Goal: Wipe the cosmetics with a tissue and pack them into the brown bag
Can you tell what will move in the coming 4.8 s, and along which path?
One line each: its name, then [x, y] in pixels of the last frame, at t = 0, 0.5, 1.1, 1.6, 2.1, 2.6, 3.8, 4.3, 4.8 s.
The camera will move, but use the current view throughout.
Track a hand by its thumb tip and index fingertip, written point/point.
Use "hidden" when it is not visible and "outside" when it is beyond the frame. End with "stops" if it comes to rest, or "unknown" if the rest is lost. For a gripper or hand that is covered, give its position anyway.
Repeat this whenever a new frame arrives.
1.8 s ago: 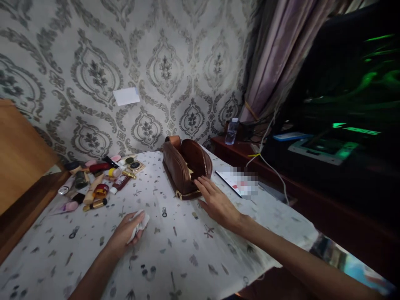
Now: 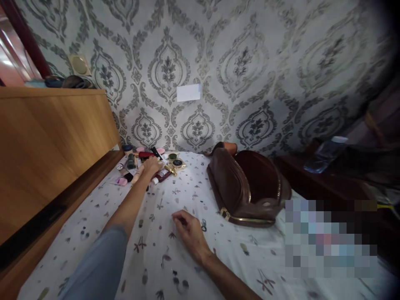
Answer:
white tissue: [165, 178] [179, 204] [182, 221] [173, 226] [168, 224] hidden hidden [257, 237] [259, 243]
small jar with yellow cap: [173, 182] [186, 198] [183, 222] [183, 212] [178, 223] [178, 223] [263, 186] hidden hidden
left hand: [162, 164]/[157, 162] [182, 211]/[185, 197] [188, 213]/[194, 211] [181, 201]/[189, 205] [180, 203]/[176, 213] unknown
right hand: [175, 219]/[171, 220] [185, 208]/[180, 205] [175, 232]/[177, 221] [177, 223]/[180, 209] [172, 235]/[174, 217] [173, 235]/[176, 215] [262, 191]/[261, 179] [263, 206]/[260, 204] [259, 207]/[257, 205]

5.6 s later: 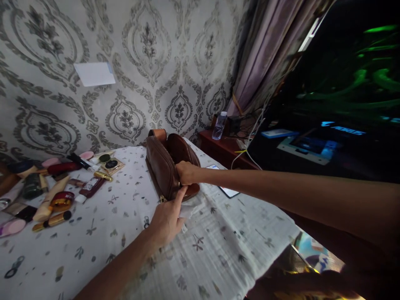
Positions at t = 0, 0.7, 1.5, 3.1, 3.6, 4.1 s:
white tissue: [186, 212] [185, 210] [183, 213] [182, 213] [120, 214] [45, 205]
left hand: [180, 217]/[185, 186] [178, 217]/[184, 186] [179, 217]/[184, 186] [177, 218]/[180, 184] [116, 221]/[124, 206] [43, 214]/[50, 204]

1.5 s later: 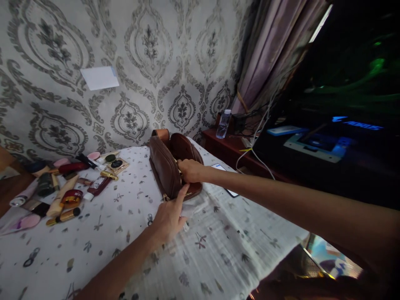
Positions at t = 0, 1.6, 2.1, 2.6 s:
white tissue: [186, 212] [184, 212] [125, 211] [58, 201]
left hand: [182, 215]/[187, 185] [180, 216]/[183, 183] [121, 218]/[129, 204] [56, 210]/[62, 201]
right hand: [187, 180]/[180, 170] [186, 172]/[184, 171] [185, 172]/[184, 175] [185, 172]/[184, 178]

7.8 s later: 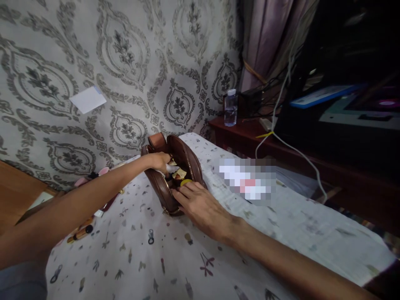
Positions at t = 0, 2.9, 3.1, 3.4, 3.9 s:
white tissue: [171, 168] [133, 184] [159, 180] [153, 184] [158, 186]
small jar with yellow cap: [185, 182] hidden hidden hidden [175, 185]
beige jar with dark blue lid: [168, 177] hidden [114, 202] stops
left hand: [166, 177]/[165, 171] [127, 190]/[135, 174] [144, 187]/[158, 167] [142, 189]/[153, 179] [146, 191]/[158, 174]

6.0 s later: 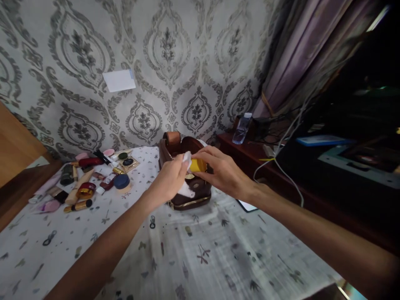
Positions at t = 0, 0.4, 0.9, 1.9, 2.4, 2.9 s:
white tissue: [186, 177] hidden hidden [202, 206] stops
small jar with yellow cap: [196, 165] [195, 172] hidden hidden [194, 183] hidden
left hand: [188, 161]/[189, 168] [185, 207]/[200, 198] [184, 208]/[199, 197] [188, 204]/[197, 194] stops
right hand: [196, 171]/[190, 161] [198, 177]/[193, 173] [191, 183]/[191, 183] [195, 190]/[190, 178] [205, 186]/[205, 189] [194, 183]/[191, 178]

